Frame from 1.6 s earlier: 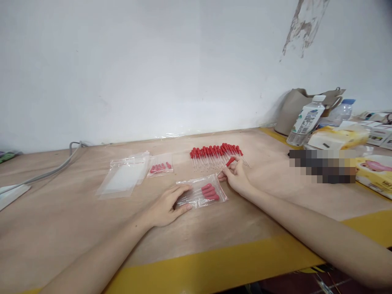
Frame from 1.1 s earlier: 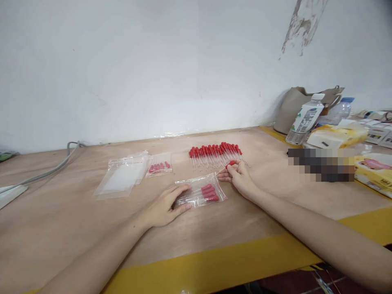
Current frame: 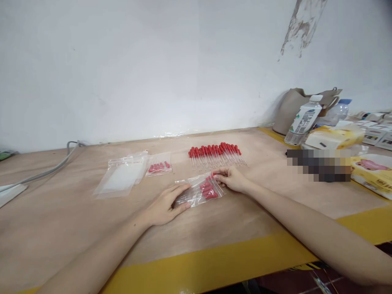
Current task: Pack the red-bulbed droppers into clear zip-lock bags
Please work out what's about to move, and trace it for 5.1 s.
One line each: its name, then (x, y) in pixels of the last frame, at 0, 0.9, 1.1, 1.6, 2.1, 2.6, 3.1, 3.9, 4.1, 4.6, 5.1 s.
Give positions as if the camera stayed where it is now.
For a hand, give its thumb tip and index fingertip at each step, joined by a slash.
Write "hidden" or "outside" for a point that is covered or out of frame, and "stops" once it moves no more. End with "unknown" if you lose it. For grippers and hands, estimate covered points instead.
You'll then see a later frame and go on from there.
clear zip-lock bag: (198, 189) (200, 191) (197, 188) (190, 192) (173, 165) (168, 162) stops
clear zip-lock bag: hidden hidden hidden hidden (128, 169) (136, 171) (126, 172) (197, 192) stops
red-bulbed dropper: (208, 179) (198, 186) (199, 183) hidden hidden hidden hidden hidden hidden hidden hidden
left hand: (189, 204)/(193, 186) (185, 199)/(193, 187) (179, 187)/(180, 180) (184, 184)/(188, 186) (174, 165)/(170, 157) (150, 160)/(145, 155) (129, 176)/(125, 175) (195, 217)/(201, 192) unknown
right hand: (212, 178)/(210, 176) (219, 186)/(211, 185) (215, 190)/(212, 192) (206, 205)/(201, 204) (215, 188)/(212, 190) (215, 189)/(212, 190) (214, 188)/(211, 190) (223, 169)/(222, 169) (219, 159)/(218, 159) (212, 154)/(215, 154) (223, 169)/(231, 153)

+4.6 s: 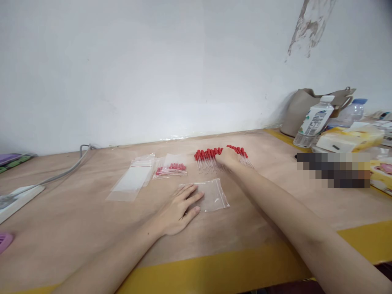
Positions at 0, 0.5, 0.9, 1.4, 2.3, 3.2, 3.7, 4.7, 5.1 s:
red-bulbed dropper: hidden (235, 169) (227, 176) (221, 192) (209, 202) stops
red-bulbed dropper: hidden hidden hidden hidden hidden hidden (224, 157) (223, 186) (214, 195)
left hand: (199, 209)/(205, 194) (197, 203)/(202, 188) (198, 206)/(202, 187) (200, 209)/(202, 188) (200, 209)/(203, 191) (198, 207)/(196, 204) (197, 203)/(196, 205) (200, 209)/(201, 190) (200, 209)/(201, 190)
right hand: (218, 157)/(220, 157) (229, 172)/(238, 156) (226, 174)/(230, 162) (229, 193)/(230, 188) (222, 191)/(228, 200) (211, 158)/(213, 151) (223, 158)/(227, 146) (229, 183)/(230, 180) (222, 195)/(218, 193)

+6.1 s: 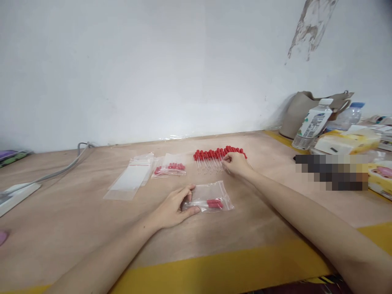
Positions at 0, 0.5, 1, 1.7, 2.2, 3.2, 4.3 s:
red-bulbed dropper: hidden (219, 154) (237, 168) (227, 181) (211, 191) (208, 195) (208, 195)
left hand: (198, 209)/(192, 203) (194, 203)/(193, 207) (193, 203)/(187, 208) (195, 206)/(199, 192) (196, 207)/(200, 190) (197, 210)/(202, 194) (197, 208)/(201, 196)
right hand: (224, 162)/(224, 162) (220, 155)/(221, 155) (233, 167)/(241, 153) (233, 174)/(230, 172) (220, 190)/(217, 189) (223, 157)/(225, 156) (237, 169)/(247, 155)

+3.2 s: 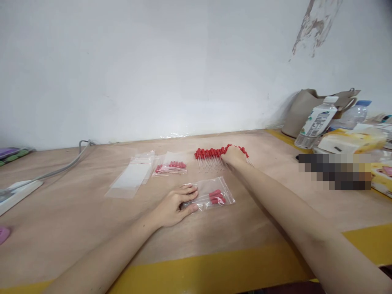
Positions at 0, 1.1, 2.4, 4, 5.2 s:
red-bulbed dropper: hidden (246, 168) (214, 185) (207, 189) hidden
right hand: (224, 156)/(226, 155) (238, 168)/(249, 154) (220, 185)/(222, 183) unknown

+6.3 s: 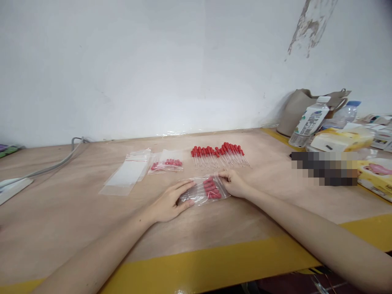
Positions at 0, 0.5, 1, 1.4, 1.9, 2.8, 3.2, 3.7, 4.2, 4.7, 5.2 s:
clear zip-lock bag: (203, 189) (204, 192) (193, 191) (193, 187) (171, 152) (173, 159) stops
clear zip-lock bag: hidden hidden (124, 173) (124, 173) (124, 173) (126, 171) (142, 164) (201, 192) (201, 191) (202, 191) (204, 190)
left hand: (193, 202)/(198, 183) (190, 200)/(196, 185) (201, 222)/(206, 187) (187, 195)/(199, 188) (165, 153)/(171, 150) (134, 173)/(126, 174) (148, 169)/(150, 163) (203, 204)/(204, 186) (198, 201)/(202, 191) (197, 202)/(207, 191) (199, 207)/(205, 185)
right hand: (217, 180)/(211, 181) (214, 182)/(214, 178) (212, 188)/(207, 186) (212, 187)/(208, 186) (222, 179)/(219, 177) (221, 181)/(219, 179) (218, 180)/(219, 178) (216, 159)/(215, 161) (207, 153)/(209, 153) (228, 163)/(237, 150) (226, 168)/(232, 165)

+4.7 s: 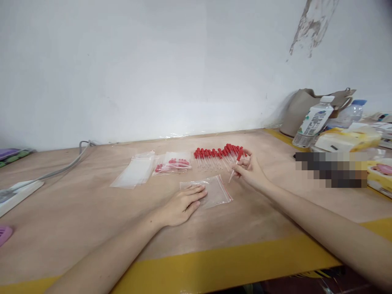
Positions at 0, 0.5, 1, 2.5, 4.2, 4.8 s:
clear zip-lock bag: (206, 193) (207, 191) (207, 192) (213, 189) (216, 189) (217, 189)
red-bulbed dropper: (236, 164) (233, 170) (225, 185) (217, 190) (218, 196) (218, 196)
red-bulbed dropper: hidden hidden hidden hidden (234, 161) (238, 174)
right hand: (231, 165)/(239, 152) (229, 169)/(235, 166) (230, 188)/(229, 183) (225, 187)/(228, 187) (230, 159)/(232, 149) (233, 175)/(239, 163)

